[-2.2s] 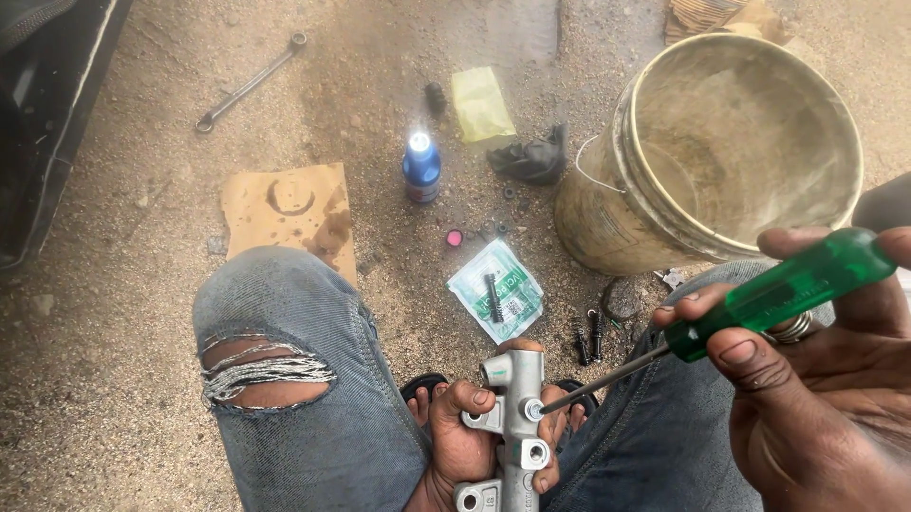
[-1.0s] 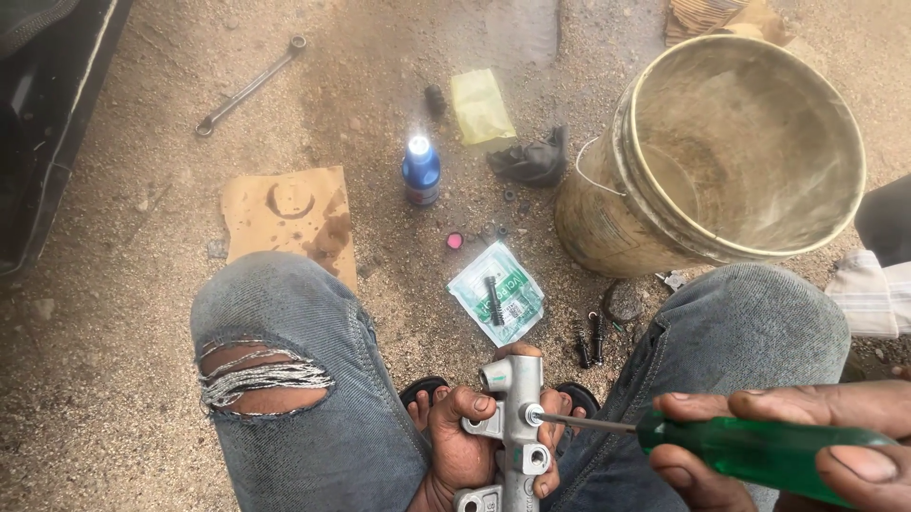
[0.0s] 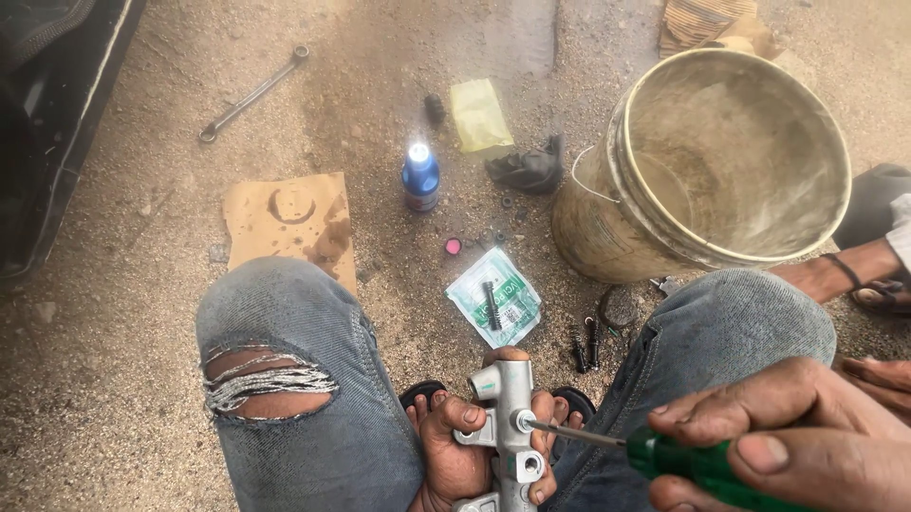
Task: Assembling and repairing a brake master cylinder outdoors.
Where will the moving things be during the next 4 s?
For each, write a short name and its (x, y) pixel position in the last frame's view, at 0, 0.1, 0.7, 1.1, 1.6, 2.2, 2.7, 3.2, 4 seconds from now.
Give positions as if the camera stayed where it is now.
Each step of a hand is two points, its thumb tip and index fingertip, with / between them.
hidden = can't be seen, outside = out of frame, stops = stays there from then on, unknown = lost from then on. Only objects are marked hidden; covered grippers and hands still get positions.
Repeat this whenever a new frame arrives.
silver brake master cylinder: (514, 441) (513, 439) (518, 440) (515, 440) (515, 446) (524, 464) (519, 485) (523, 475) (522, 469)
green-handled screwdriver: (669, 455) (658, 463) (670, 467) (659, 449) (664, 466) (721, 479) outside outside (707, 499)
left hand: (470, 411)/(519, 353) (471, 414)/(519, 354) (476, 411)/(524, 353) (474, 407)/(520, 349) (477, 414)/(524, 359) (494, 420)/(532, 357) (492, 427)/(529, 362) (494, 427)/(526, 362) (500, 424)/(533, 362)
right hand: (750, 456)/(728, 437) (753, 456)/(726, 431) (761, 468)/(715, 435) (763, 407)/(691, 410) (821, 423)/(769, 417) outside/(740, 446) outside/(741, 489) outside outside/(681, 477)

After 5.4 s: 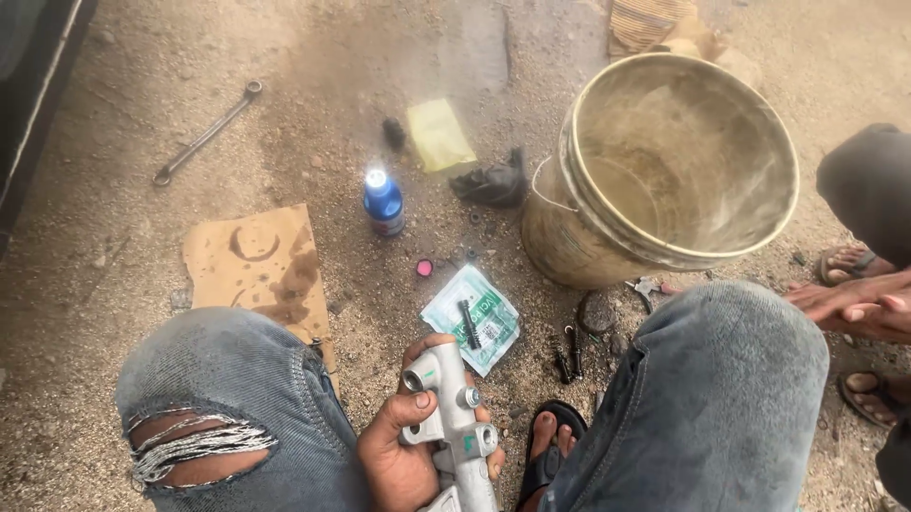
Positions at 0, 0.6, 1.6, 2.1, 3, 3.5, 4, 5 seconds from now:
silver brake master cylinder: (458, 430) (340, 192) (417, 250) (429, 253) (389, 242) (406, 250) (402, 252) (419, 249)
red-handled combination pliers: hidden hidden hidden hidden (503, 161) (502, 191) (501, 197) (525, 203)
thin yellow-handled screwdriver: hidden (806, 391) (617, 407) stops
left hand: (423, 398)/(440, 336) (255, 118)/(308, 120) (376, 175)/(421, 193) (389, 175)/(441, 195) (360, 162)/(439, 177) (396, 164)/(475, 191) (400, 169)/(452, 192) (420, 175)/(457, 194)
right hand: (797, 274)/(748, 292) (769, 462)/(765, 427) unknown

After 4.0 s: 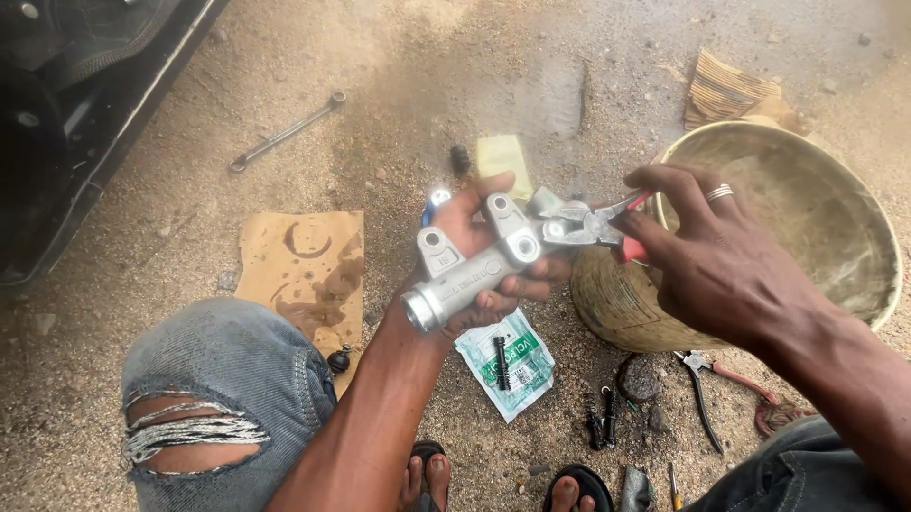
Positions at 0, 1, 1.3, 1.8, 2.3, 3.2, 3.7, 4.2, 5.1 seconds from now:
silver brake master cylinder: (481, 267) (500, 267) (498, 270) (514, 275) (507, 257) (512, 263) (515, 332) (497, 283) (413, 351)
red-handled combination pliers: (598, 228) (626, 239) (626, 242) (632, 241) (677, 199) (662, 424) (625, 382) stops
black piston with spring: (501, 363) (501, 363) (501, 363) (501, 363) (501, 363) (501, 363) (501, 363) (501, 363) (502, 335)
left hand: (496, 180)/(550, 212) (516, 190)/(556, 216) (533, 175)/(573, 227) (528, 166)/(583, 220) (497, 149)/(584, 206) (522, 201)/(521, 250) (469, 299)/(501, 328) (506, 336)/(481, 302) (441, 330)/(438, 335)
right hand: (664, 261)/(616, 229) (647, 260)/(657, 270) (642, 264)/(656, 277) (645, 265)/(664, 284) (693, 256)/(671, 254) (662, 460)/(676, 438) (499, 376)/(514, 317) (512, 302)/(507, 298) (498, 332)/(490, 309)

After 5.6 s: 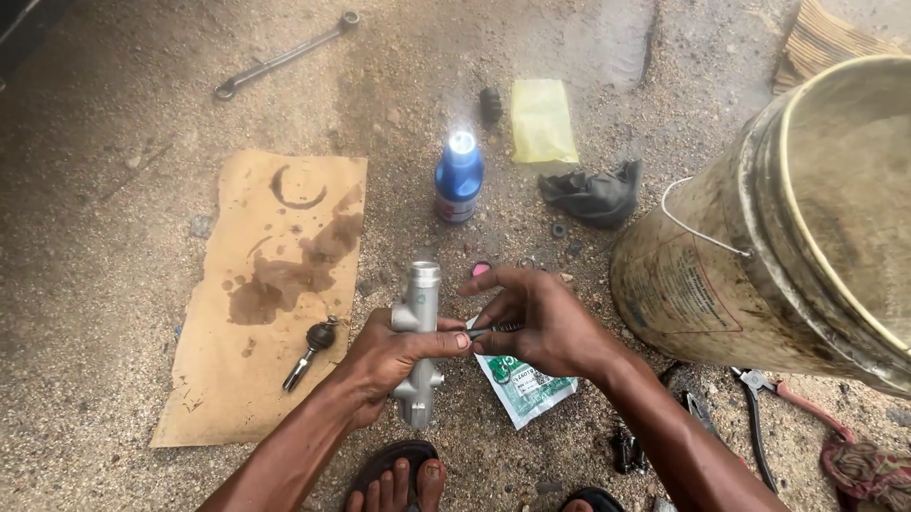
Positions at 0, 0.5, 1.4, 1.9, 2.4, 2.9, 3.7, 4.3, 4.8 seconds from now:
silver brake master cylinder: (420, 344) (362, 325) (406, 299) (410, 289) (423, 333) (347, 313) (352, 324) (372, 308) (380, 325)
black piston with spring: (491, 330) (427, 300) (464, 331) (481, 311) (486, 281) (410, 307) (427, 325) (454, 327) (466, 314)
left hand: (457, 342)/(453, 331) (404, 322)/(399, 309) (435, 349)/(435, 317) (445, 323)/(436, 288) (467, 328)/(465, 318) (391, 319)/(388, 304) (394, 333)/(397, 318) (420, 342)/(419, 321) (428, 332)/(426, 315)
right hand: (476, 345)/(466, 289) (518, 304)/(474, 277) (487, 342)/(476, 326) (506, 315)/(497, 323) (476, 307)/(466, 305) (513, 311)/(472, 273) (469, 338)/(463, 314) (495, 314)/(489, 328) (502, 331)/(500, 303)

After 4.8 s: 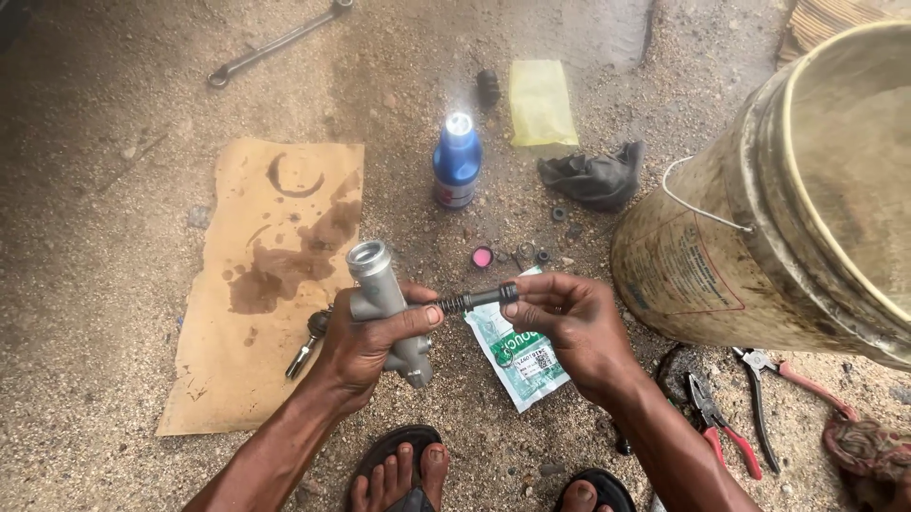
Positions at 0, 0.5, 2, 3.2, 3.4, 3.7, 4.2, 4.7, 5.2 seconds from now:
silver brake master cylinder: (389, 313) (426, 320) (552, 314) (556, 315) (556, 316) (552, 314) (550, 316) (558, 313) (550, 309)
black piston with spring: (475, 299) (520, 310) (582, 318) hidden hidden hidden hidden hidden hidden
left hand: (436, 319)/(434, 303) (475, 336)/(473, 322) (565, 356)/(563, 327) (560, 353)/(563, 322) (560, 354)/(563, 321) (559, 355)/(562, 320) (563, 351)/(564, 319) (564, 354)/(565, 324) (567, 347)/(558, 315)
right hand: (511, 317)/(508, 290) (566, 314)/(554, 294) (601, 343)/(593, 304) (590, 365)/(581, 324) (608, 356)/(579, 319) (594, 324)/(582, 321) (580, 319)/(579, 321) (589, 315)/(576, 294) (571, 312)/(548, 301)

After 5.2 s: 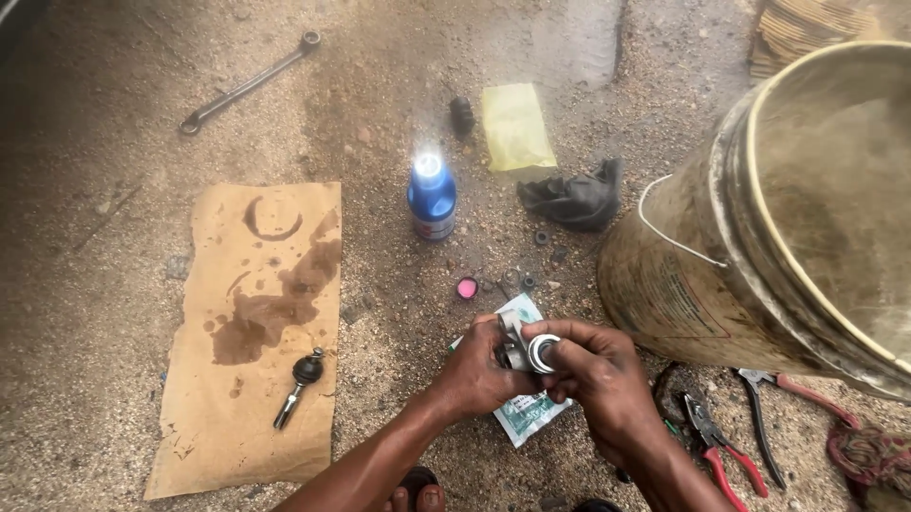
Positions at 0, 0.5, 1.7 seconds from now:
left hand: (549, 389)/(539, 354) (539, 383)/(532, 346) (536, 354)/(532, 333)

